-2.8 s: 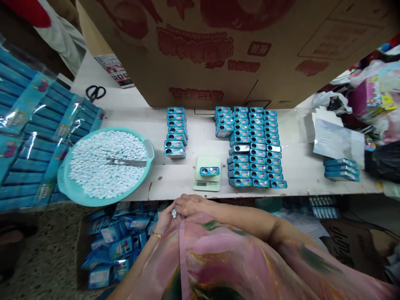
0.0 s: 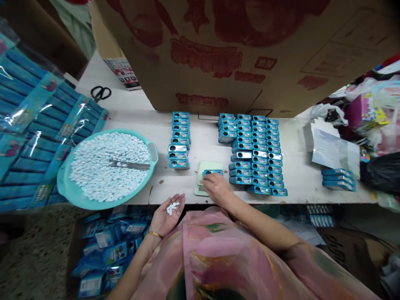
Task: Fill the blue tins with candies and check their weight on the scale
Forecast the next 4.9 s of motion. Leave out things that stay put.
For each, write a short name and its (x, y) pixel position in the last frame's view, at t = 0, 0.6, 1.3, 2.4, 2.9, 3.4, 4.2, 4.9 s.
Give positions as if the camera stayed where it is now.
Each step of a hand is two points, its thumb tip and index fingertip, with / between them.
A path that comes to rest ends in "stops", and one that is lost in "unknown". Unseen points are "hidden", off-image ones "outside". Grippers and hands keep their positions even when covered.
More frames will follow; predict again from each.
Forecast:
blue candy tin: (213, 173) (211, 175) (211, 175) (211, 175) (211, 175) (211, 175) (179, 173) (180, 172)
blue candy tin: (227, 136) (227, 136) (227, 136) (227, 136) (227, 136) (227, 136) (227, 136) (223, 145)
handful of white candies: (173, 208) (175, 219) (186, 200) hidden hidden hidden hidden hidden
handful of white candies: hidden hidden hidden hidden hidden (99, 185) (149, 204) (164, 211)
left hand: (172, 200)/(178, 194) (178, 205)/(185, 200) (188, 190)/(195, 187) (163, 183)/(168, 180) (136, 176)/(128, 171) (97, 177)/(99, 176) (150, 197)/(150, 195) (166, 201)/(166, 202)
right hand: (201, 188)/(198, 184) (178, 221)/(177, 218) (210, 175)/(205, 173) (209, 177)/(203, 175) (218, 176)/(212, 173) (229, 181)/(224, 178) (184, 177)/(181, 172) (227, 145)/(224, 146)

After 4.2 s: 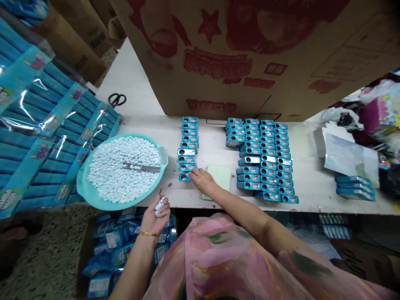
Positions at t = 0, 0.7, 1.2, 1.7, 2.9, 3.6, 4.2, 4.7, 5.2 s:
blue candy tin: (236, 140) (231, 149) (221, 178) (220, 179) (220, 179) (221, 179) (206, 188) (211, 184) (215, 183)
handful of white candies: (160, 207) (174, 214) (186, 209) (185, 223) (190, 212) (184, 213) (192, 193) (197, 189) (198, 190)
left hand: (160, 200)/(161, 197) (175, 204)/(176, 205) (186, 200)/(191, 196) (190, 211)/(194, 202) (191, 203)/(197, 198) (186, 202)/(188, 203) (192, 184)/(195, 183) (196, 180)/(200, 179) (197, 181)/(200, 180)
right hand: (193, 181)/(190, 175) (235, 149)/(232, 150) (209, 195)/(206, 191) (190, 220)/(188, 218) (223, 179)/(218, 177) (227, 183)/(226, 170) (211, 194)/(206, 186) (213, 192)/(207, 186) (218, 190)/(212, 182)

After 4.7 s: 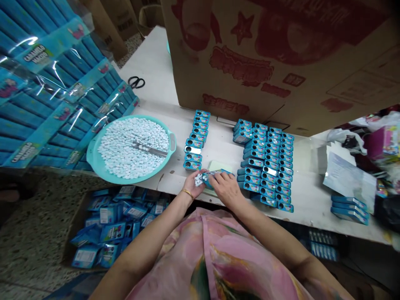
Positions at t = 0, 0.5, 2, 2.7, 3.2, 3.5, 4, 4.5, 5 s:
blue candy tin: (214, 177) (217, 177) (193, 174) stops
blue candy tin: (242, 137) (242, 137) (242, 137) (242, 137) (241, 136) (241, 139) (220, 177) (224, 175) (224, 175)
handful of white candies: (199, 179) (200, 181) (188, 205) (183, 188) (179, 189) (183, 196) (188, 197) (191, 202) (194, 201)
left hand: (200, 171)/(204, 170) (200, 172)/(204, 171) (189, 197)/(194, 193) (183, 182)/(187, 178) (180, 182)/(184, 179) (182, 188)/(184, 186) (190, 190)/(193, 187) (192, 194)/(198, 191) (198, 191)/(201, 189)
right hand: (215, 183)/(210, 177) (220, 183)/(215, 175) (200, 198)/(198, 194) (203, 170)/(201, 165) (243, 135)/(240, 139) (242, 136)/(239, 141) (221, 181)/(219, 179) (208, 203)/(205, 198) (199, 199)/(196, 194)

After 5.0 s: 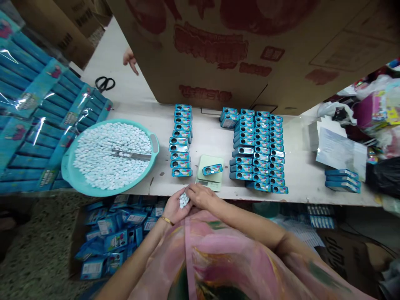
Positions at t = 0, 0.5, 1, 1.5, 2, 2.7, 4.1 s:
handful of white candies: (184, 200) (196, 180) (194, 180) (192, 186) (192, 180) (172, 203) (182, 204)
left hand: (188, 190)/(190, 188) (197, 171)/(200, 167) (194, 172)/(197, 168) (194, 174)/(198, 169) (193, 171)/(197, 166) (171, 195)/(176, 189) (184, 193)/(186, 192)
right hand: (190, 197)/(186, 193) (212, 173)/(208, 170) (211, 171)/(205, 166) (199, 183)/(192, 177) (212, 170)/(207, 168) (220, 180)/(218, 173) (188, 203)/(185, 198)

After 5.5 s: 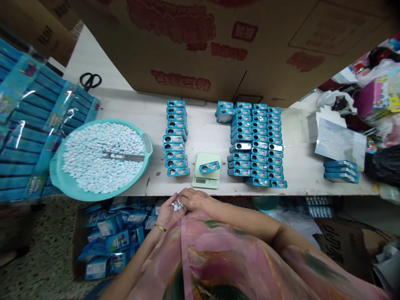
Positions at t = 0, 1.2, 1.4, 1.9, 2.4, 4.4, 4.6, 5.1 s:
blue candy tin: (225, 114) (223, 114) (222, 113) (204, 163) (208, 165) stops
handful of white candies: (177, 205) (170, 193) (168, 197) (179, 193) (176, 207) (182, 204) (187, 194) hidden
left hand: (180, 192)/(185, 187) (173, 187)/(173, 184) (170, 190)/(171, 188) (179, 184)/(183, 182) (178, 194)/(183, 191) (183, 190)/(190, 186) (186, 183)/(192, 180) (181, 187)/(189, 182)
right hand: (183, 204)/(180, 201) (222, 119)/(224, 118) (224, 111)/(224, 114) (210, 163)/(207, 162) (178, 211)/(177, 202) (184, 200)/(182, 199) (197, 182)/(193, 180) (189, 198)/(183, 193)

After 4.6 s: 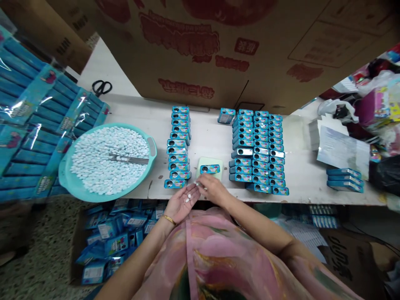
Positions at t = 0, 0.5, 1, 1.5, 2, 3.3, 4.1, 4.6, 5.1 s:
handful of white candies: hidden hidden hidden hidden (102, 173) (187, 175) (177, 197) (169, 203) (178, 195)
left hand: (187, 187)/(194, 184) (182, 190)/(191, 186) (178, 195)/(190, 191) (132, 171)/(121, 168) (98, 167)/(103, 168) (181, 163)/(186, 169) (176, 187)/(177, 188) (166, 196)/(167, 194) (174, 189)/(177, 187)
right hand: (199, 186)/(194, 184) (191, 202)/(185, 197) (185, 213)/(183, 212) (213, 175)/(209, 172) (218, 185)/(213, 183) (201, 178)/(201, 178) (202, 183)/(195, 182) (227, 168)/(227, 161) (213, 174)/(210, 164)

